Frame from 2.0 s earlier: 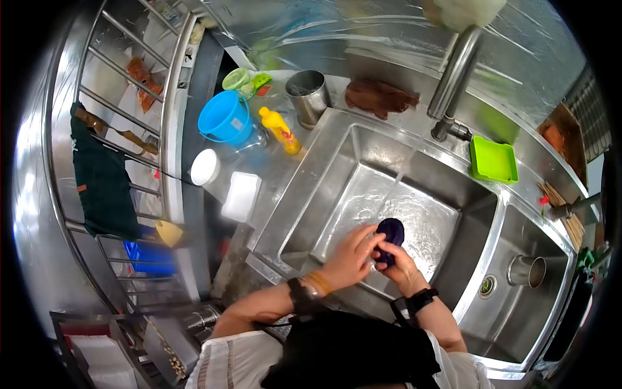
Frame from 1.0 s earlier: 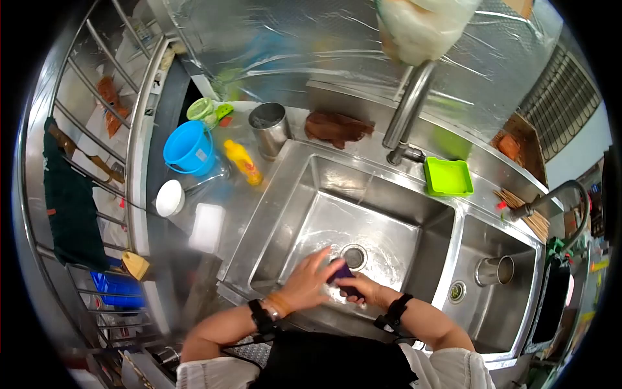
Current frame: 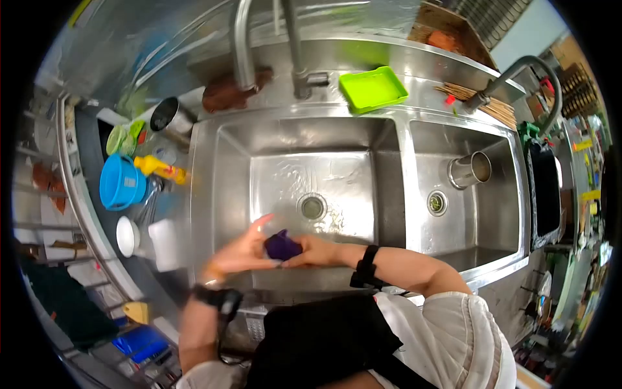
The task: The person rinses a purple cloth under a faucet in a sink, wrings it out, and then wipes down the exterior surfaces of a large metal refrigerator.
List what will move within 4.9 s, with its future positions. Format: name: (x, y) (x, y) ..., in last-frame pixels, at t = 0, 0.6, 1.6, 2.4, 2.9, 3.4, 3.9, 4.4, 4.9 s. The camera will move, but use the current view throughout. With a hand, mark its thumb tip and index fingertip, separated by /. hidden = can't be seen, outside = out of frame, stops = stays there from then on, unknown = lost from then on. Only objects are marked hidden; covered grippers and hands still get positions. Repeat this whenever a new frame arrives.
purple cloth: (282, 246) (243, 284) hidden (398, 345) (482, 355) (501, 282) (549, 332) (554, 342) (540, 377)
left hand: (274, 270)/(273, 225) (196, 293)/(191, 272) (290, 209)/(287, 211) (402, 349)/(415, 326) (487, 343)/(489, 341) (518, 271)/(512, 267) (550, 336)/(550, 333) (555, 342)/(553, 341) (543, 370)/(541, 372)
right hand: (286, 266)/(284, 256) (218, 307)/(240, 308) (270, 237)/(272, 244) (412, 340)/(421, 322) (477, 368)/(485, 361) (513, 346)/(512, 344) (543, 326)/(545, 325) (554, 342)/(556, 340) (542, 375)/(542, 375)

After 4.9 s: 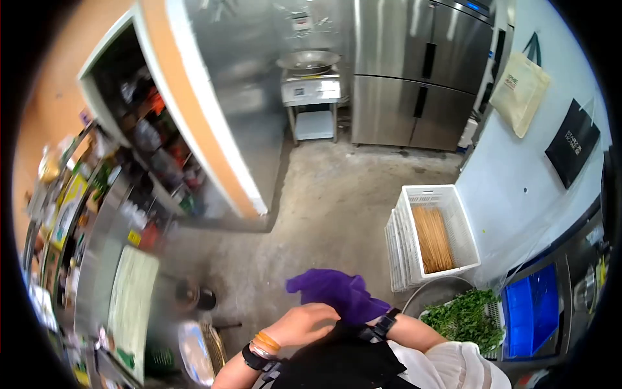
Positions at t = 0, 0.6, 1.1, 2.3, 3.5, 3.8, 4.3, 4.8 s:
purple cloth: (338, 294) (339, 143) (393, 111) (505, 144) (481, 174) (475, 178) (480, 176) (480, 198)
left hand: (333, 329)/(338, 317) (347, 159)/(351, 157) (395, 112)/(398, 112) (445, 127)/(446, 129) (443, 144)/(443, 147) (442, 145)/(443, 147) (446, 149)/(446, 152) (446, 161)/(447, 163)
right hand: (327, 296)/(310, 281) (350, 152)/(343, 148) (404, 116)/(397, 115) (494, 143)/(496, 149) (476, 169)/(477, 175) (473, 173)/(473, 178) (474, 169)/(474, 176) (471, 201)/(475, 202)

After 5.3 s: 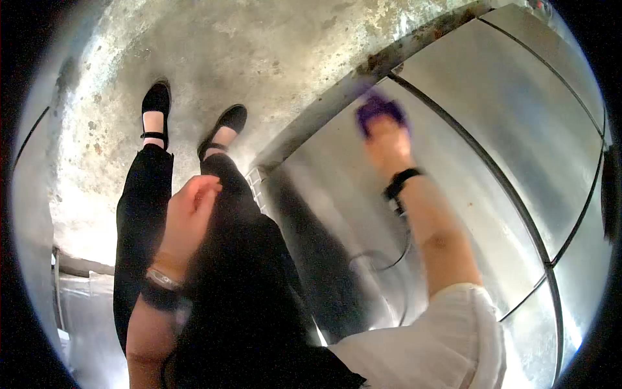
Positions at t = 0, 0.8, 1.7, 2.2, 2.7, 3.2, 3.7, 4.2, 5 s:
purple cloth: (381, 113) (463, 286) (392, 310) (463, 269) hidden (502, 113) (450, 64) (508, 40) (486, 38)
left hand: (210, 191)/(215, 181) (166, 326)/(173, 313) (143, 352)/(142, 328) outside unknown
right hand: (367, 139)/(370, 127) (421, 320)/(432, 297) (381, 331)/(387, 316) (459, 286)/(456, 276) (590, 133)/(591, 128) (510, 137)/(502, 133) (459, 90)/(453, 86) (482, 38)/(482, 34) (486, 61)/(478, 40)

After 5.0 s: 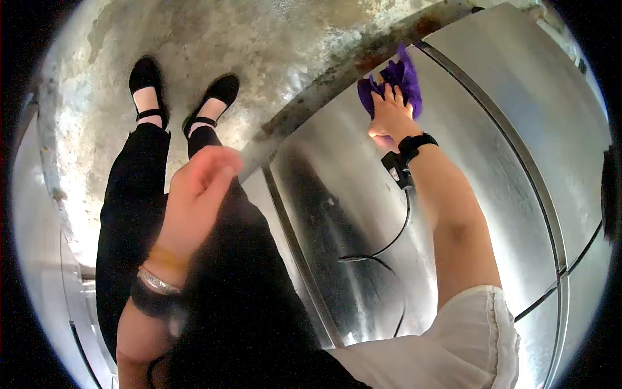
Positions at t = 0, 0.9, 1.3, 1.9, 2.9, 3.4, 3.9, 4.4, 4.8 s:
purple cloth: (393, 88) (310, 146) (496, 218) (536, 320) (599, 145) (579, 188) (564, 215) (580, 205) (573, 235)
left hand: (229, 169)/(236, 155) (226, 177)/(234, 162) (160, 252)/(168, 236) unknown
right hand: (376, 132)/(378, 93) (297, 195)/(298, 189) (467, 264)/(472, 240) (543, 321)/(552, 305) (589, 170)/(590, 153) (577, 221)/(573, 211) (561, 237)/(557, 228) (578, 218)/(572, 205) (570, 249)/(565, 229)

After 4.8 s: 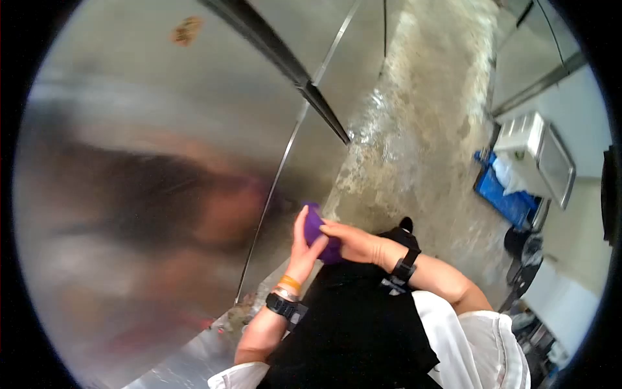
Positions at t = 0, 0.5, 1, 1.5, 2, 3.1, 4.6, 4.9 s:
purple cloth: (320, 233) (297, 199) (275, 227) (290, 207) (319, 199) (302, 214) (302, 184) (330, 145)
left hand: (326, 238)/(306, 208) (300, 217)/(297, 195) (271, 241)/(272, 221) (286, 214)/(286, 199) (313, 207)/(313, 199) (257, 260)/(264, 248) (252, 280)/(245, 277) (252, 279)/(243, 276)
right hand: (322, 226)/(306, 222) (405, 275)/(398, 275) (390, 277)/(383, 277) (387, 278)/(381, 279) (382, 277)/(377, 277) (303, 229)/(300, 225) (308, 186)/(305, 184) (306, 170)/(325, 137)

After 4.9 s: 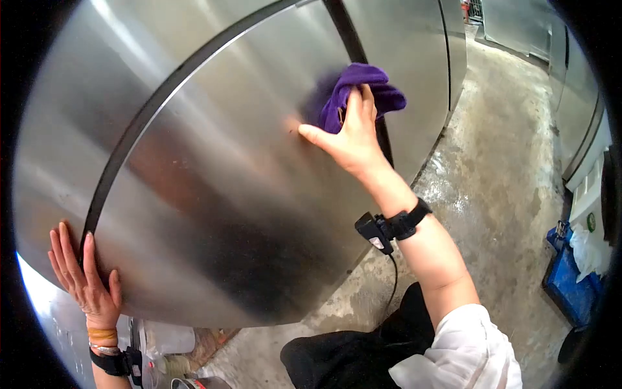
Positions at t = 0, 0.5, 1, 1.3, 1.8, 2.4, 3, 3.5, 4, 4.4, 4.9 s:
purple cloth: (357, 93) (345, 94) (346, 102) (366, 121) (363, 123) (364, 121) (366, 164) (367, 166) (370, 164) (367, 169) (434, 245)
right hand: (303, 133)/(350, 82) (288, 139)/(338, 79) (296, 147)/(337, 86) (332, 135)/(360, 102) (325, 117)/(348, 105) (322, 129)/(354, 98) (327, 183)/(364, 141) (332, 171)/(370, 143) (339, 158)/(360, 145) (349, 171)/(360, 152) (419, 234)/(426, 231)

